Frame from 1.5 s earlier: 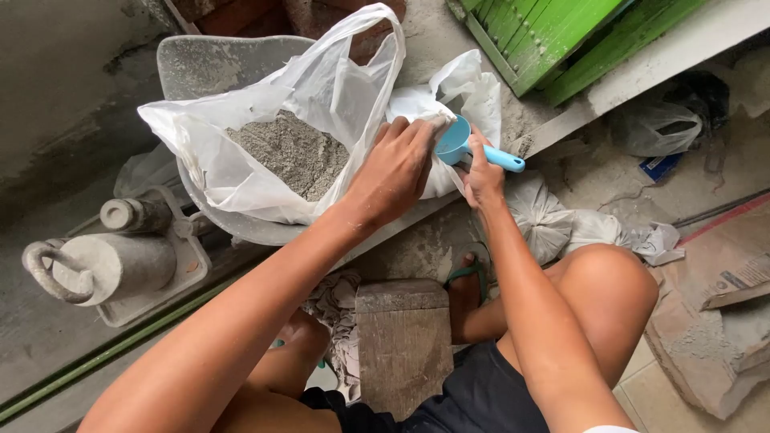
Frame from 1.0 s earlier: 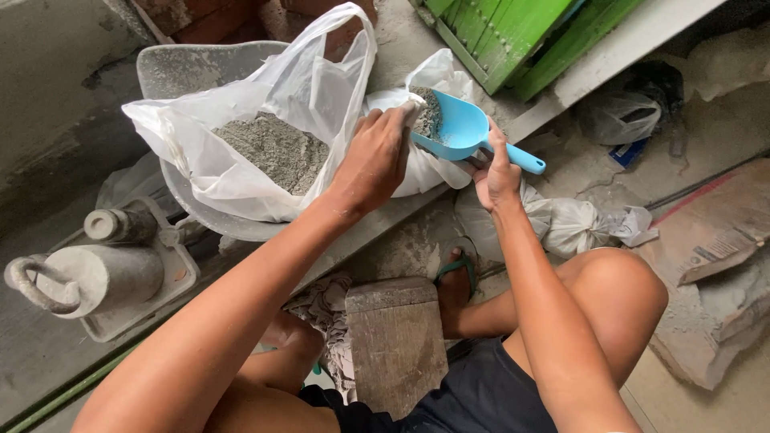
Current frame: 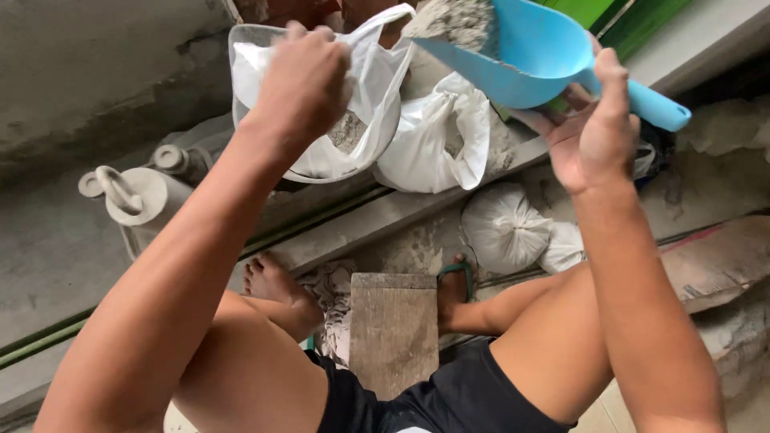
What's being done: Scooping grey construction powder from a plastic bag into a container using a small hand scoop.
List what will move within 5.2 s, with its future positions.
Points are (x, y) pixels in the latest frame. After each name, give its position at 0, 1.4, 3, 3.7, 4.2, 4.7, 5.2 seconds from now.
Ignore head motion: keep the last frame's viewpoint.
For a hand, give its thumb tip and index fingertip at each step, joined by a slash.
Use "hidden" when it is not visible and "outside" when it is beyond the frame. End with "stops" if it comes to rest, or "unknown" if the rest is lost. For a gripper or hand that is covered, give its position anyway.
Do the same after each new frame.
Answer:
light blue plastic scoop: (541, 58) (327, 117) (325, 105) (502, 46) (502, 112) (473, 123) (445, 135)
large translucent plastic bag of powder: (343, 120) (308, 108) (306, 134) (334, 105) (301, 101) stops
small white plastic bag of powder: (439, 138) (439, 138) (439, 138) (439, 138) (448, 140) (458, 118) (459, 105)
left hand: (343, 73)/(325, 87) (248, 53)/(267, 96) (325, 48)/(283, 22) (329, 15)/(322, 29) (459, 135)/(450, 95) (425, 117)/(447, 95) (412, 122)/(454, 80)
right hand: (606, 64)/(583, 38) (330, 146)/(311, 112) (335, 139)/(316, 112) (572, 66)/(556, 39) (519, 104)/(521, 89) (461, 134)/(472, 116) (436, 152)/(431, 138)

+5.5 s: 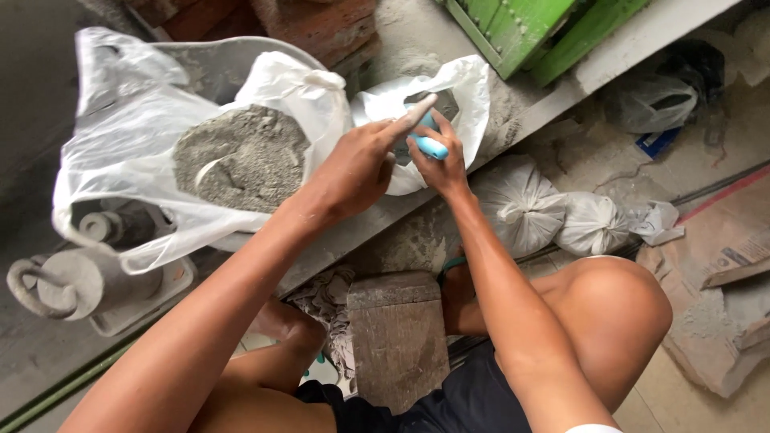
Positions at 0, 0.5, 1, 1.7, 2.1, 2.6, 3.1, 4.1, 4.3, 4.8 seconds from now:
light blue plastic scoop: (428, 141) (438, 137) (444, 133) (450, 131) (490, 128) (581, 92) (402, 143) (244, 204) (240, 209) (274, 233)
large translucent plastic bag of powder: (223, 154) (223, 154) (223, 154) (223, 154) (223, 154) (223, 154) (223, 154) (211, 199) (202, 186) (224, 120)
small white plastic bag of powder: (427, 120) (419, 121) (416, 117) (420, 124) (425, 154) (397, 165) stops
left hand: (383, 158)/(428, 100) (387, 159)/(426, 110) (393, 165)/(426, 114) (393, 156)/(427, 97) (395, 150)/(421, 92) (365, 140)/(386, 99) (171, 164)/(72, 119) (101, 216)/(87, 162) (26, 188)/(41, 180) (254, 128)/(269, 129)
right hand: (408, 139)/(410, 128) (431, 124)/(436, 117) (440, 113)/(451, 120) (470, 131)/(469, 120) (538, 142)/(529, 128) (681, 119)/(642, 106) (505, 169)/(460, 139) (260, 226)/(235, 193) (253, 241)/(221, 209) (250, 240)/(229, 186)

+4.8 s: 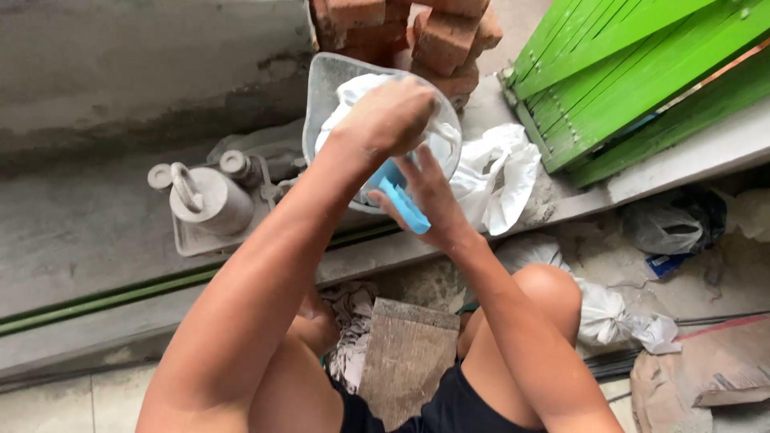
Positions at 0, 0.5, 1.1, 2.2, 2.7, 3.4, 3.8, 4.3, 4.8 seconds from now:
light blue plastic scoop: (395, 192) (405, 189) (415, 149) (408, 157) (466, 159) (548, 188) (495, 185) (612, 149) (624, 135)
large translucent plastic bag of powder: (367, 118) (361, 128) (380, 146) (376, 148) (384, 135) stops
small white plastic bag of powder: (496, 176) (496, 176) (496, 176) (496, 176) (496, 176) (499, 182) (509, 176) (482, 170) (464, 175)
left hand: (405, 122)/(413, 126) (445, 95)/(447, 92) (352, 144)/(338, 158) (366, 88)/(374, 124) (366, 65)/(354, 84) (498, 203)/(496, 167) (495, 176)/(481, 176) (516, 199)/(504, 182) (525, 183)/(510, 182)
right hand: (373, 193)/(384, 148) (386, 193)/(382, 172) (420, 160)/(414, 125) (407, 181)/(390, 157) (508, 180)/(506, 144) (551, 193)/(563, 172) (486, 188)/(494, 168) (602, 154)/(614, 127) (635, 136)/(652, 111)

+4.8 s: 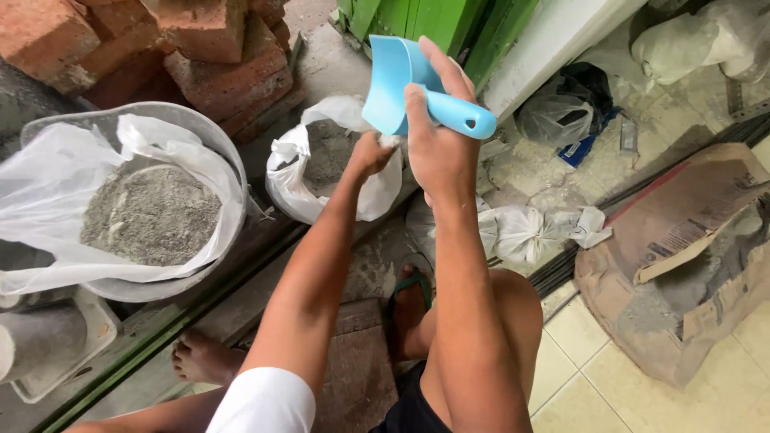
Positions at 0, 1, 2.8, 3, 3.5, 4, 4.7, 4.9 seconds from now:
light blue plastic scoop: (407, 89) (417, 90) (356, 153) (359, 141) (368, 154) (365, 152) (398, 140) (417, 131)
small white plastic bag of powder: (331, 159) (363, 181) (333, 169) (314, 175) (300, 188) (289, 196) (308, 208) (315, 216)
left hand: (397, 140)/(385, 142) (341, 170)/(329, 125) (323, 179)/(318, 161) (296, 176)/(302, 162) (282, 164)/(289, 154) (276, 175)/(286, 154) (297, 163)/(288, 140) (295, 179)/(285, 148)
right hand: (417, 87)/(425, 45) (452, 115)/(473, 61) (338, 152)/(337, 142) (338, 143)/(339, 133) (340, 136)/(348, 133) (356, 140)/(358, 132) (443, 136)/(433, 127) (469, 134)/(458, 126)

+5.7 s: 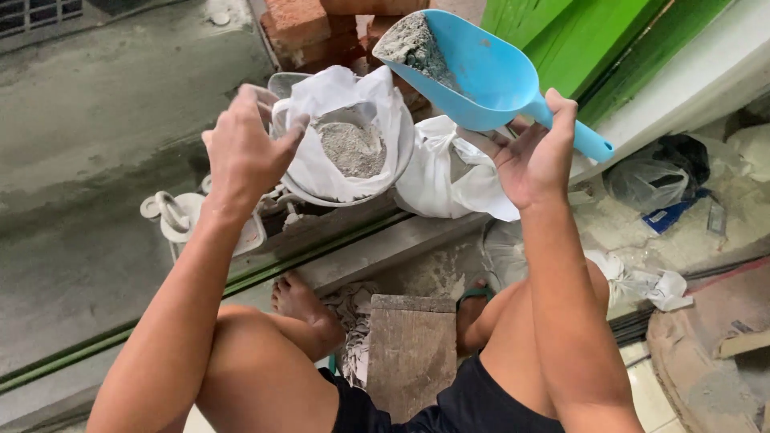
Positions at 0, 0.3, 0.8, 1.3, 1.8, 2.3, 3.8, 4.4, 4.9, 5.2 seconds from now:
light blue plastic scoop: (484, 78) (438, 92) (360, 135) (340, 167) (350, 203) (364, 150) (343, 152) (361, 118) (476, 87) (550, 116)
large translucent plastic bag of powder: (345, 135) (340, 145) (333, 145) (358, 128) (331, 129) (355, 141) (338, 126) (342, 134) (331, 127) (331, 127)
left hand: (307, 116)/(277, 107) (292, 98)/(299, 117) (306, 93)/(306, 114) (363, 70)/(338, 73) (378, 90)/(386, 72) (372, 79)/(337, 43) (286, 92)/(298, 105) (280, 87)/(289, 91) (302, 58)/(267, 55) (465, 119)/(466, 95)
right hand: (548, 95)/(513, 101) (505, 95)/(477, 86) (374, 131)/(372, 101) (330, 184)/(321, 147) (335, 196)/(332, 159) (348, 164)/(346, 131) (358, 177)/(329, 172) (378, 146)/(360, 132) (550, 104)/(539, 81) (602, 135)/(603, 116)

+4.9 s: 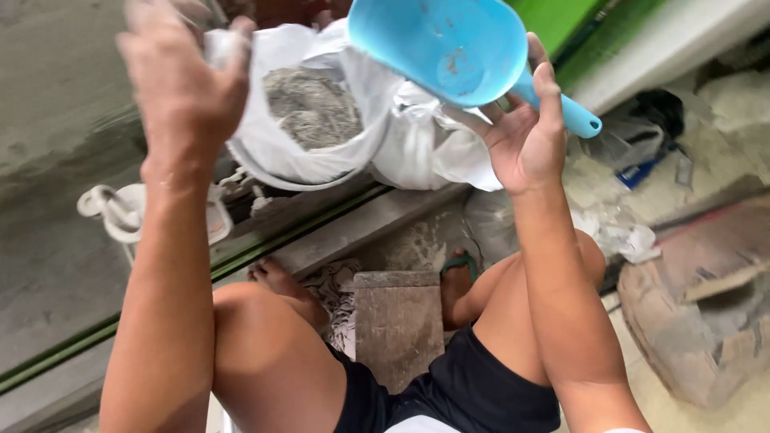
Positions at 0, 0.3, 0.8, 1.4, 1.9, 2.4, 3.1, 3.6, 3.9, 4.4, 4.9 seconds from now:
light blue plastic scoop: (457, 51) (537, 80) (542, 115) (503, 141) (435, 124) (450, 120) (443, 140) (449, 131) (471, 122) (534, 102) (539, 76)
small white plastic bag of powder: (433, 147) (433, 147) (431, 145) (436, 142) (463, 137) (452, 128) (455, 124) (442, 122) (438, 129) (443, 131) (445, 142)
left hand: (247, 21)/(202, 18) (447, 89)/(447, 62) (428, 120)/(424, 121) (415, 75)/(421, 80) (418, 78)/(418, 95) (411, 81)/(415, 83) (423, 88)/(421, 98) (412, 86)/(417, 93) (440, 65)/(429, 68) (472, 25)/(457, 46) (346, 21)/outside
right hand: (542, 71)/(527, 42) (593, 102)/(592, 79) (580, 120)/(578, 104) (509, 141)/(505, 120) (431, 143)/(424, 126) (446, 134)/(443, 119) (445, 129)/(442, 123) (473, 129)/(467, 127) (505, 127)/(496, 122) (588, 123)/(570, 115) (611, 103)/(581, 97)

